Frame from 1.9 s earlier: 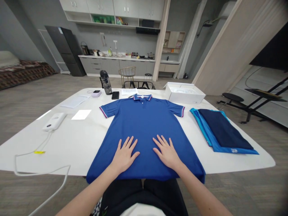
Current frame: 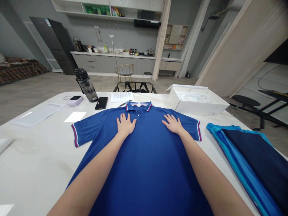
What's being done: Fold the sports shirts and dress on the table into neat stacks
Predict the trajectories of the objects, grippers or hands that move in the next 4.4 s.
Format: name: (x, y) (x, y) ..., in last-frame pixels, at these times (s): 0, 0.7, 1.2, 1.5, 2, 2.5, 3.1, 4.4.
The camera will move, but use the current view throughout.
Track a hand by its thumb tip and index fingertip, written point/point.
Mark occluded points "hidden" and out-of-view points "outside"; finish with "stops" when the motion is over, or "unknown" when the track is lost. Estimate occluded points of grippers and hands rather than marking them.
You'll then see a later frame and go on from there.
royal blue polo shirt with striped trim: (144, 155) (144, 155) (144, 155) (143, 154) (141, 154) (143, 154) (144, 152) (136, 157)
left hand: (135, 119)/(128, 114) (146, 117)/(150, 113) (153, 110)/(151, 109) (157, 112)/(156, 108) (157, 112)/(156, 108) (156, 108)/(156, 104) (157, 108)/(158, 107) (132, 120)/(132, 122)
right hand: (162, 120)/(164, 115) (176, 120)/(178, 115) (186, 118)/(186, 116) (183, 119)/(185, 115) (191, 123)/(193, 121) (196, 116)/(197, 116) (190, 112)/(193, 117) (153, 110)/(150, 110)

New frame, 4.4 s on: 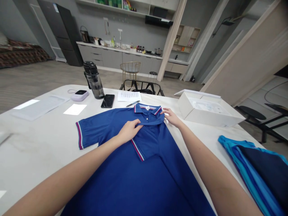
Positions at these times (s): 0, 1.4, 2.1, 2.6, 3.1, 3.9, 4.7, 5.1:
royal blue polo shirt with striped trim: (139, 162) (133, 165) (137, 175) (135, 182) (133, 176) (133, 191) (131, 206) (126, 210)
left hand: (143, 125)/(142, 127) (139, 133)/(138, 124) (138, 133)/(138, 124) (148, 163)/(154, 157) (158, 201)/(167, 196) outside/(178, 210) outside outside
right hand: (163, 115)/(160, 114) (148, 121)/(150, 115) (152, 160)/(153, 145) (155, 161)/(156, 147) outside/(172, 214) outside unknown

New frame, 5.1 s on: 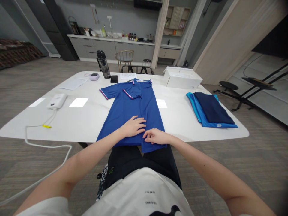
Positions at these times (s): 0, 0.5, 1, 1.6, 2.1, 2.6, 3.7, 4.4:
royal blue polo shirt with striped trim: (134, 110) (134, 109) (134, 109) (134, 110) (131, 113) (131, 108) (139, 101) (142, 106)
left hand: (144, 129)/(146, 127) (140, 126)/(141, 128) (137, 130)/(141, 129) (131, 122)/(136, 121) (117, 93)/(117, 91) (105, 88)/(102, 88) (140, 72)/(141, 74) (145, 89)/(146, 88)
right hand: (145, 141)/(143, 140) (143, 138)/(140, 139) (139, 140)/(139, 142) (138, 122)/(139, 123) (129, 96)/(129, 97) (121, 83)/(120, 83) (139, 76)/(138, 77) (146, 81)/(145, 81)

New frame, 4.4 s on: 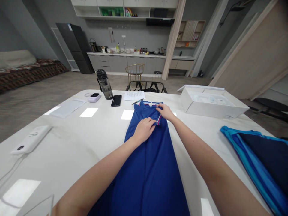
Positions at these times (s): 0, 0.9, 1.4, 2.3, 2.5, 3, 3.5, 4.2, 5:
royal blue polo shirt with striped trim: (148, 150) (149, 150) (150, 146) (149, 160) (148, 166) (147, 163) (150, 171) (152, 163) (152, 161)
left hand: (155, 125)/(156, 122) (151, 125)/(150, 118) (153, 118)/(152, 113) (136, 159)/(134, 159) (131, 174)/(127, 171) outside outside outside outside
right hand: (156, 108)/(156, 107) (153, 118)/(154, 113) (153, 114)/(155, 109) (146, 150)/(145, 147) (138, 163)/(134, 161) (126, 181)/(123, 181) (145, 181)/(140, 183) outside outside

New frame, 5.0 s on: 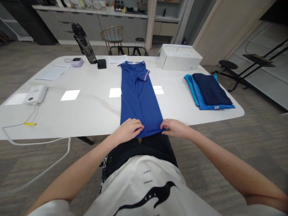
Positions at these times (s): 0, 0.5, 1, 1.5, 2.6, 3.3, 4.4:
royal blue polo shirt with striped trim: (139, 96) (140, 98) (139, 97) (139, 95) (138, 84) (136, 72) (136, 81)
left hand: (142, 129)/(144, 130) (135, 129)/(139, 128) (120, 128)/(126, 131) (125, 116)/(127, 118) (125, 72)/(125, 74) (124, 47)/(124, 49) (133, 67)/(131, 65)
right hand: (163, 132)/(162, 131) (166, 133)/(163, 131) (166, 123)/(161, 126) (161, 114)/(161, 115) (152, 75)/(152, 78) (145, 50)/(146, 52) (135, 65)/(137, 64)

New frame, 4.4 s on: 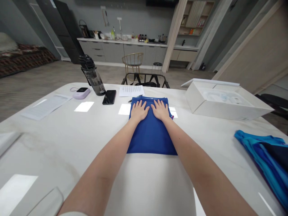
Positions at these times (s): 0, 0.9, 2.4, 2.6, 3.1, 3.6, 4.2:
royal blue polo shirt with striped trim: (150, 126) (151, 128) outside outside (156, 194) outside hidden
left hand: (149, 107)/(145, 102) (149, 137)/(147, 126) outside outside (137, 148)/(133, 142) (148, 160)/(150, 149) unknown
right hand: (151, 105)/(154, 101) (151, 140)/(155, 129) outside outside (170, 155)/(174, 152) (206, 172)/(202, 152) unknown

